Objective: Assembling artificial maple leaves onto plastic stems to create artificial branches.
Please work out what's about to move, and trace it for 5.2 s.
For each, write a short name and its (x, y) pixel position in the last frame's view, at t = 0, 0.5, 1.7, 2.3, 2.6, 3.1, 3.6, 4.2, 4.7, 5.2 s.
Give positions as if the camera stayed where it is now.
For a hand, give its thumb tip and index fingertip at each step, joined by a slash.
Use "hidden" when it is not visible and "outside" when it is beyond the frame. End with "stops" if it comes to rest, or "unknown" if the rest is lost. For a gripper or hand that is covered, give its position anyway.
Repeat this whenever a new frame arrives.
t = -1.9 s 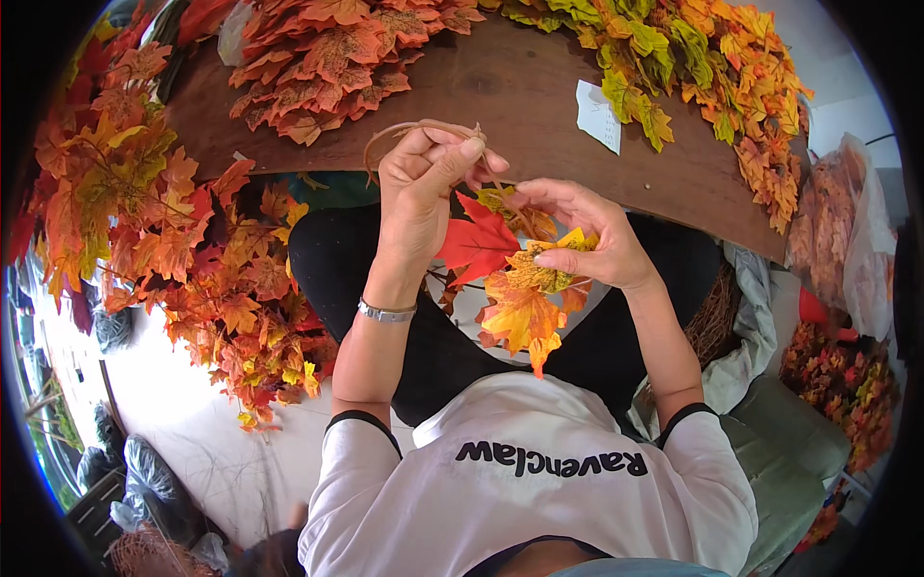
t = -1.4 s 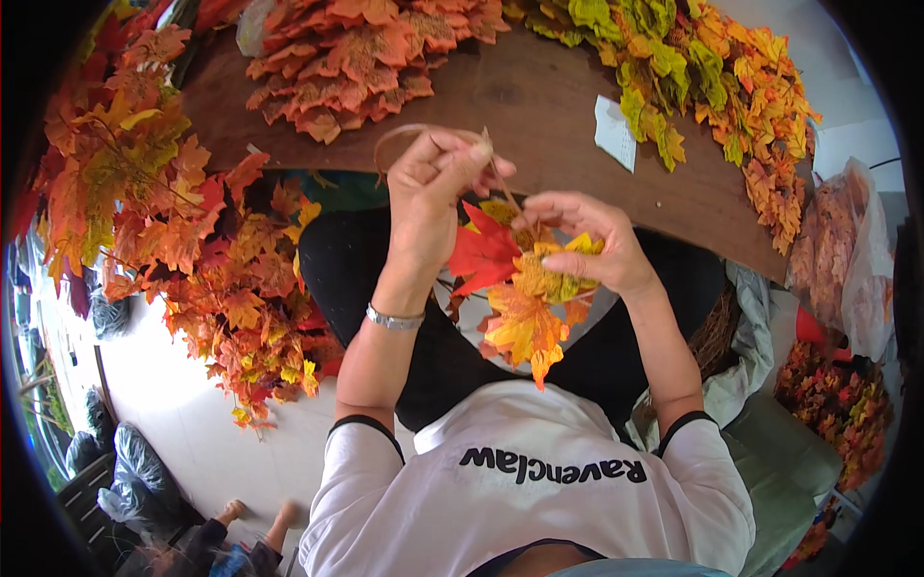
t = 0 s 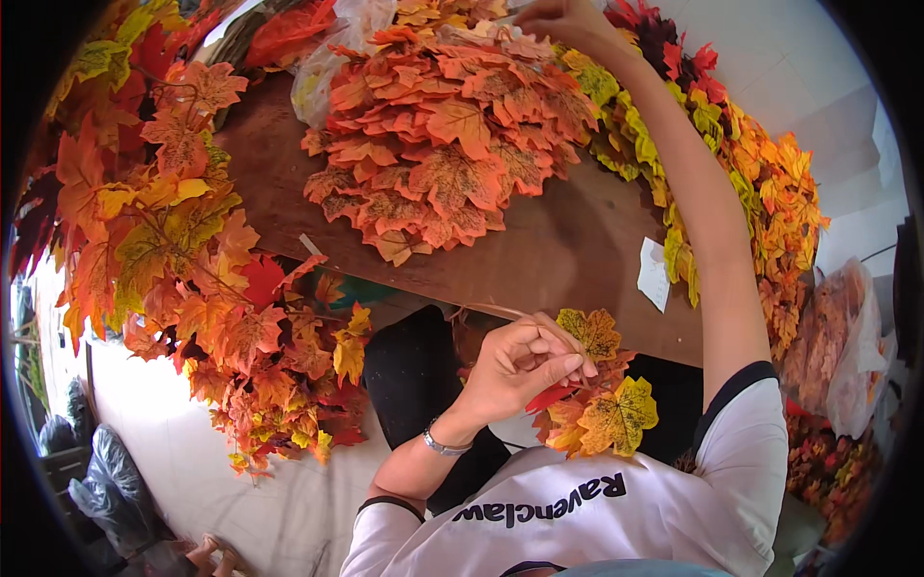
brown plastic stem with maple leaves: (585, 378) (607, 387) (614, 412) (613, 403) (618, 400) (614, 405) (617, 402) (614, 390) (610, 405) (630, 369)
speckled orange leaf sprig: hidden hidden (521, 252) (599, 311) (634, 300) (630, 307) (637, 314) (653, 317) (640, 344) (631, 342)
left hand: (572, 360)/(575, 362) (593, 353)/(588, 352) (614, 380)/(608, 379) (606, 356)/(598, 357) (618, 358)/(610, 358) (616, 358)/(608, 357) (623, 358)/(614, 344) (619, 336)/(622, 313) (607, 359)/(602, 349) (602, 365)/(604, 359)
right hand: (529, 21)/(531, 21) (583, 90)/(587, 83) (541, 245)/(550, 235) (607, 331)/(600, 319) (647, 338)/(636, 328) (637, 335)/(623, 326) (643, 349)/(634, 342) (643, 357)/(625, 322) (653, 318)/(639, 298) (723, 85)/(718, 85)

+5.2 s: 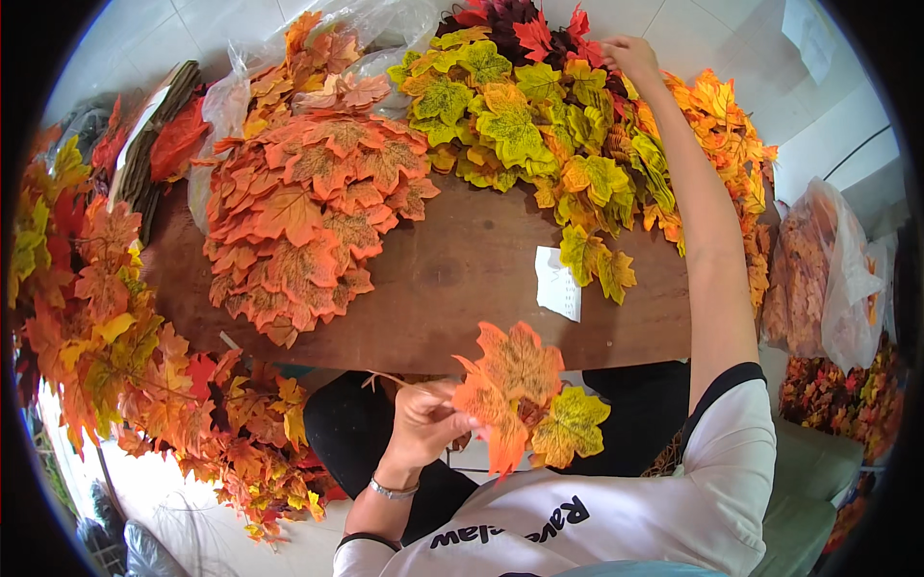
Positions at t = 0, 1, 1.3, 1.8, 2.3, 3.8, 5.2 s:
brown plastic stem with maple leaves: (513, 411) (495, 414) (497, 406) (491, 419) (494, 431) (495, 436) (492, 403)
speckled orange leaf sprig: (508, 382) (513, 389) (522, 367) (520, 397) (518, 426) (524, 435) (519, 383)
red and maroon leaf sprig: hidden (576, 33) (596, 47) (460, 311) (475, 308) (480, 340) (498, 318)
red and maroon leaf sprig: hidden hidden hidden hidden hidden (541, 274) (694, 142)
left hand: (477, 413)/(479, 407) (492, 412)/(493, 403) (492, 384)/(490, 373) (493, 380)/(492, 364) (496, 389)/(491, 377) (503, 397)/(497, 389) (485, 382)/(477, 380)
right hand: (603, 43)/(599, 44) (590, 22)/(594, 26) (635, 9)/(630, 11) (507, 359)/(493, 358) (523, 362)/(504, 363) (524, 374)/(507, 377) (722, 170)/(715, 155)

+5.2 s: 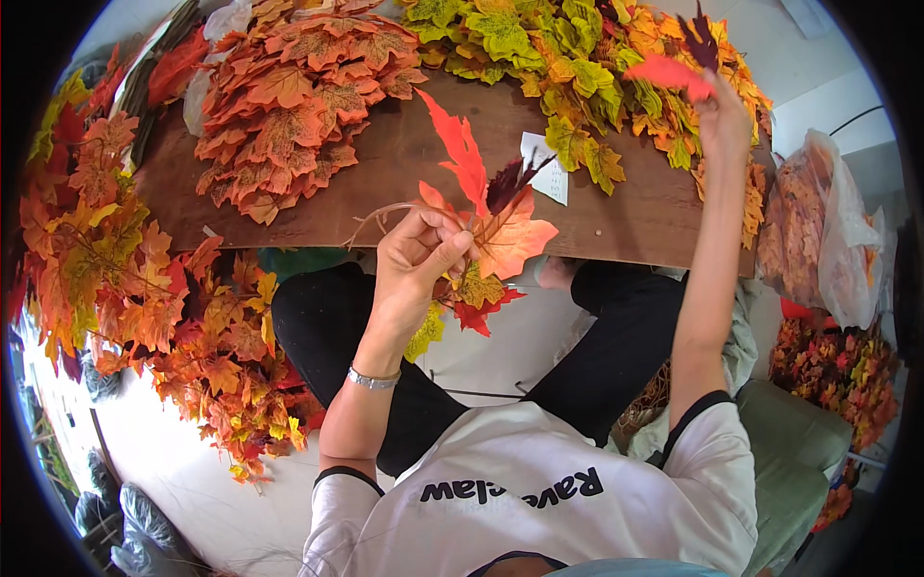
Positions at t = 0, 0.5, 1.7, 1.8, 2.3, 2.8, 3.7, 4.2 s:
brown plastic stem with maple leaves: (474, 260) (481, 258) (426, 264) (416, 261) (400, 259) (433, 280) (473, 301) (470, 306)
speckled orange leaf sprig: (502, 238) (531, 255) hidden hidden hidden hidden hidden hidden
red and maroon leaf sprig: (481, 166) (509, 200) (480, 291) (468, 289) (442, 298) (468, 330) (430, 319) (428, 318)
red and maroon leaf sprig: (684, 61) (649, 18) stops
left hand: (465, 233)/(458, 233) (476, 238)/(480, 237) (437, 245)/(435, 231) (441, 247)/(433, 220) (412, 250)/(407, 216) (421, 266)/(415, 260) (485, 259)/(473, 240) (481, 280)/(472, 248)
right hand: (709, 76)/(703, 67) (577, 180)/(556, 171) outside outside outside outside (521, 229)/(492, 227) (517, 228)/(489, 230)

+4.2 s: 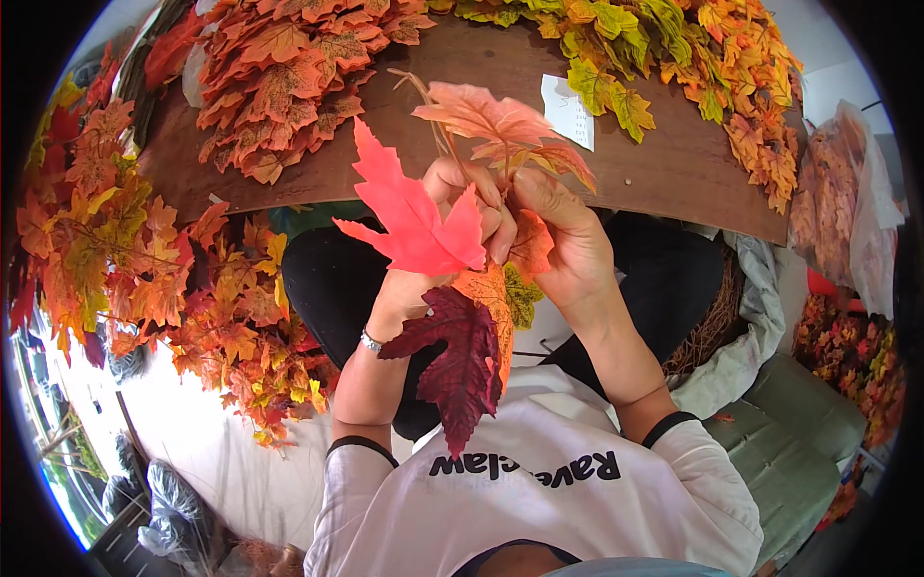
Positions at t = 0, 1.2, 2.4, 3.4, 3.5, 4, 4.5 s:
brown plastic stem with maple leaves: (484, 260) (465, 218) (486, 218) (495, 225) (498, 227) (504, 221) (493, 222)
red and maroon leaf sprig: (436, 274) (444, 217) (494, 278) (503, 281) (502, 286) (507, 277) (499, 271)
peach and amber leaf sprig: (505, 133) (466, 112) (536, 169) (542, 179) (542, 183) (546, 168) (538, 175)
left hand: (496, 231)/(485, 195) (422, 170)/(421, 145) (458, 182)/(460, 159) (446, 174)/(457, 141) (451, 175)/(458, 139) (477, 191)/(448, 165) (475, 190)/(434, 147)
right hand: (536, 171)/(504, 174) (477, 149)/(463, 133) (513, 197)/(508, 208) (529, 219)/(526, 217) (529, 220)/(527, 218) (536, 210)/(534, 208) (534, 203)/(530, 207)

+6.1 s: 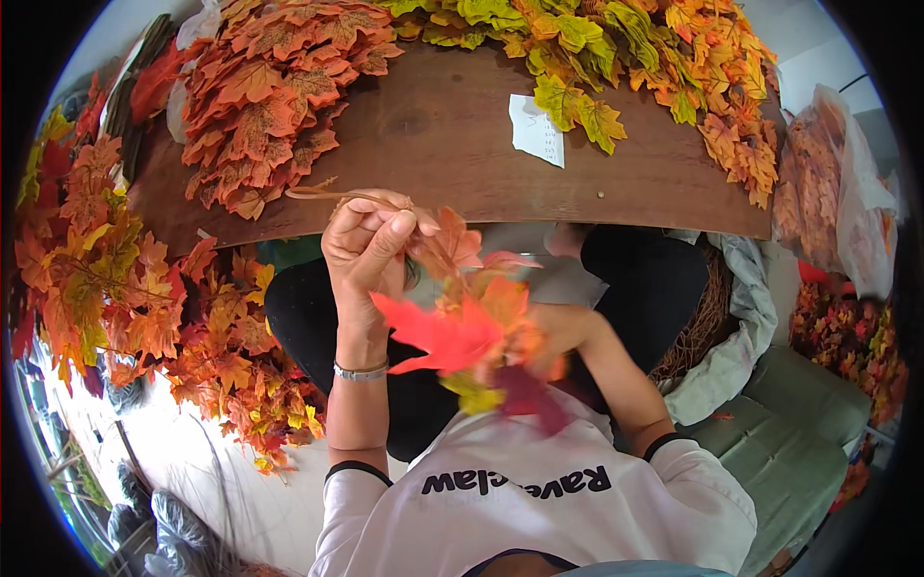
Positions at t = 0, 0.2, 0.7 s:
brown plastic stem with maple leaves: (462, 296) (484, 290) (478, 286)
red and maroon leaf sprig: (479, 361) (500, 362) (504, 351)
peach and amber leaf sprig: (465, 252) (466, 249) (496, 252)
left hand: (406, 218)/(399, 213) (437, 227)/(427, 219) (468, 241)/(464, 226)
right hand: (527, 372)/(488, 345) (580, 288)/(560, 245) (597, 128)/(587, 100)

